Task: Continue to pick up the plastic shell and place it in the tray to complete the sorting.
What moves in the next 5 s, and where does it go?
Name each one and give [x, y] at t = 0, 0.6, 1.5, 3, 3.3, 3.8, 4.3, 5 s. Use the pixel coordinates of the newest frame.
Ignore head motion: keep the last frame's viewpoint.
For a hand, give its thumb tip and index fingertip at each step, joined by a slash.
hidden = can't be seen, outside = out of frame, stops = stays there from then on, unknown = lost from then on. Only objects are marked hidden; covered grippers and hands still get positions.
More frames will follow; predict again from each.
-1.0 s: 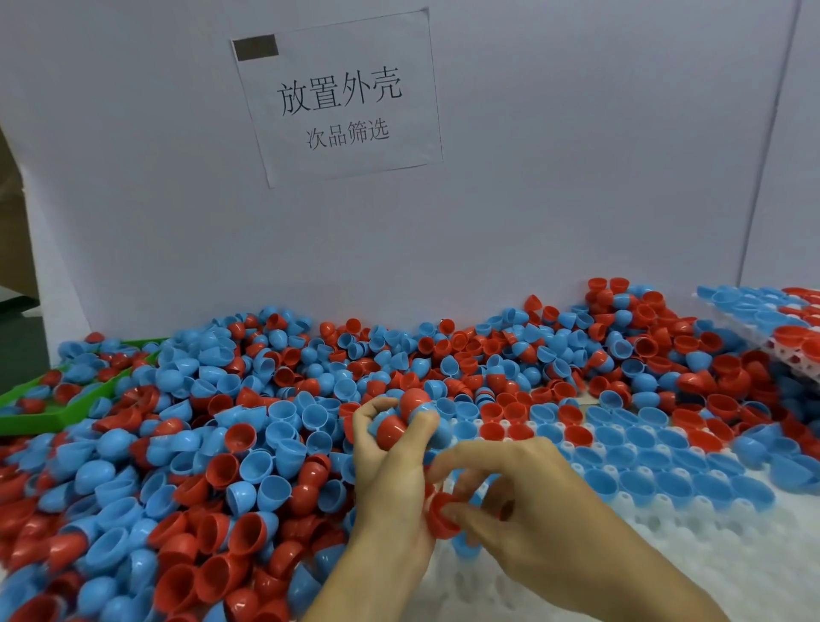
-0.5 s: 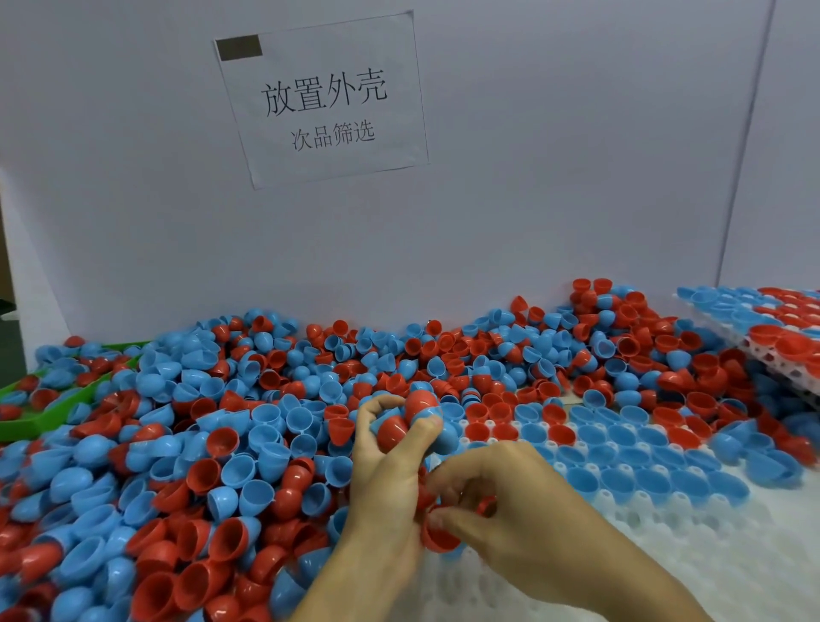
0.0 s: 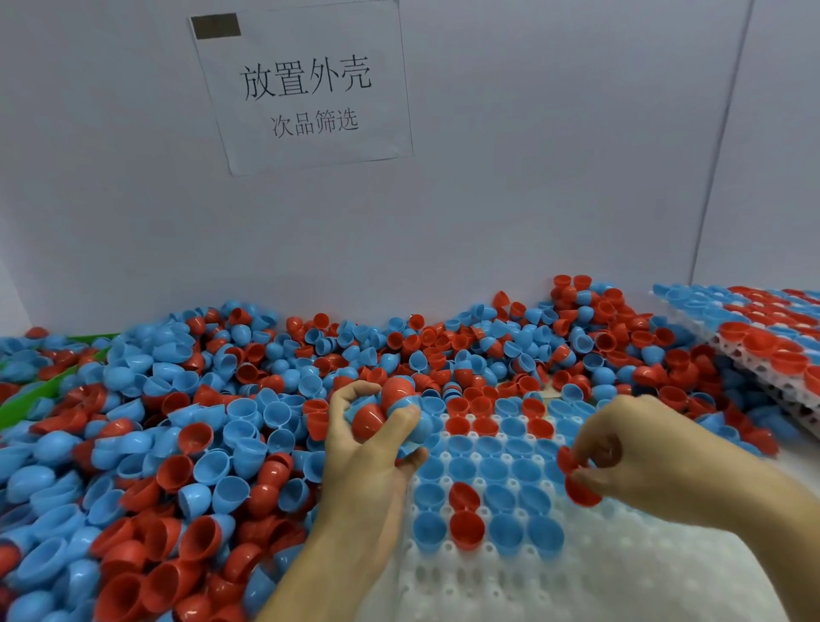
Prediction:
handful of red and blue shells: [389, 413] [425, 419] [450, 448] [426, 449] [428, 452] [441, 460] [455, 468] [432, 450]
red plastic shell: [583, 487] [586, 539] stops
blue plastic shell: hidden hidden [479, 423] [461, 431] [466, 429] [473, 432] [493, 440] [631, 539]
blue plastic shell: hidden hidden hidden hidden hidden [427, 437] [440, 441] [409, 429]
left hand: [423, 414]/[388, 380] [457, 437]/[421, 387] [483, 428]/[473, 408] [436, 424]/[431, 410] [448, 431]/[447, 414] [469, 442]/[479, 411] [483, 450]/[490, 417] [448, 431]/[447, 411]
right hand: [560, 473]/[574, 482] [577, 480]/[566, 487] [485, 419]/[477, 416] [477, 431]/[468, 433] [483, 425]/[461, 435] [480, 435]/[484, 428] [493, 427]/[484, 431] [607, 522]/[610, 521]

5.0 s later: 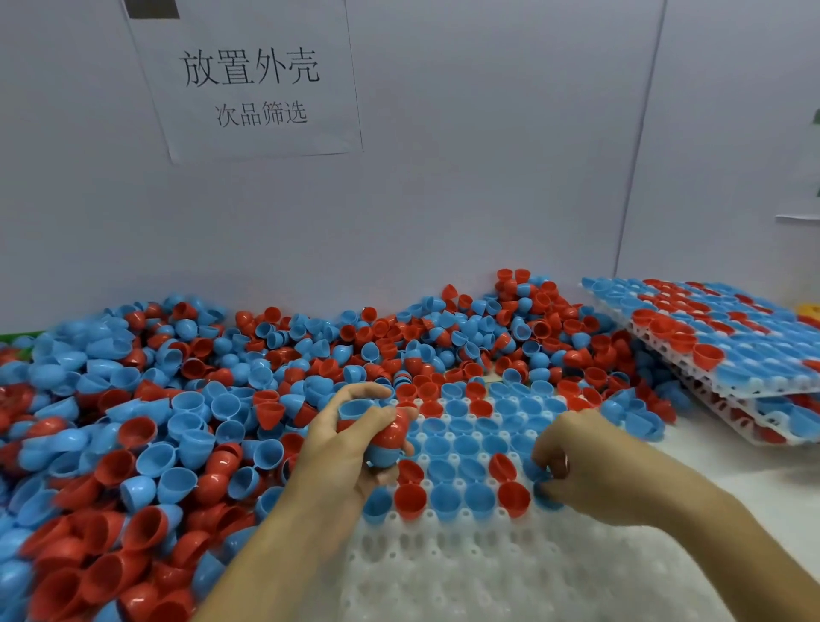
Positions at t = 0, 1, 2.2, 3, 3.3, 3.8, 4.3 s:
handful of red and blue shells: [378, 430] [410, 464] [394, 440] [397, 432] [388, 430] [401, 439] [428, 439]
blue plastic shell: [355, 410] [436, 428] [578, 479] [580, 494] stops
red plastic shell: hidden hidden hidden [417, 423] [409, 411] [421, 404] [510, 403]
left hand: [393, 412]/[392, 394] [436, 452]/[435, 408] [415, 428]/[411, 408] [423, 418]/[407, 395] [431, 423]/[416, 390] [403, 404]/[426, 402] [432, 423]/[437, 411]
right hand: [533, 485]/[536, 484] [440, 410]/[416, 409] [575, 460]/[562, 481] [533, 421]/[512, 404] [419, 425]/[407, 414] [446, 404]/[436, 400] [502, 396]/[502, 405]

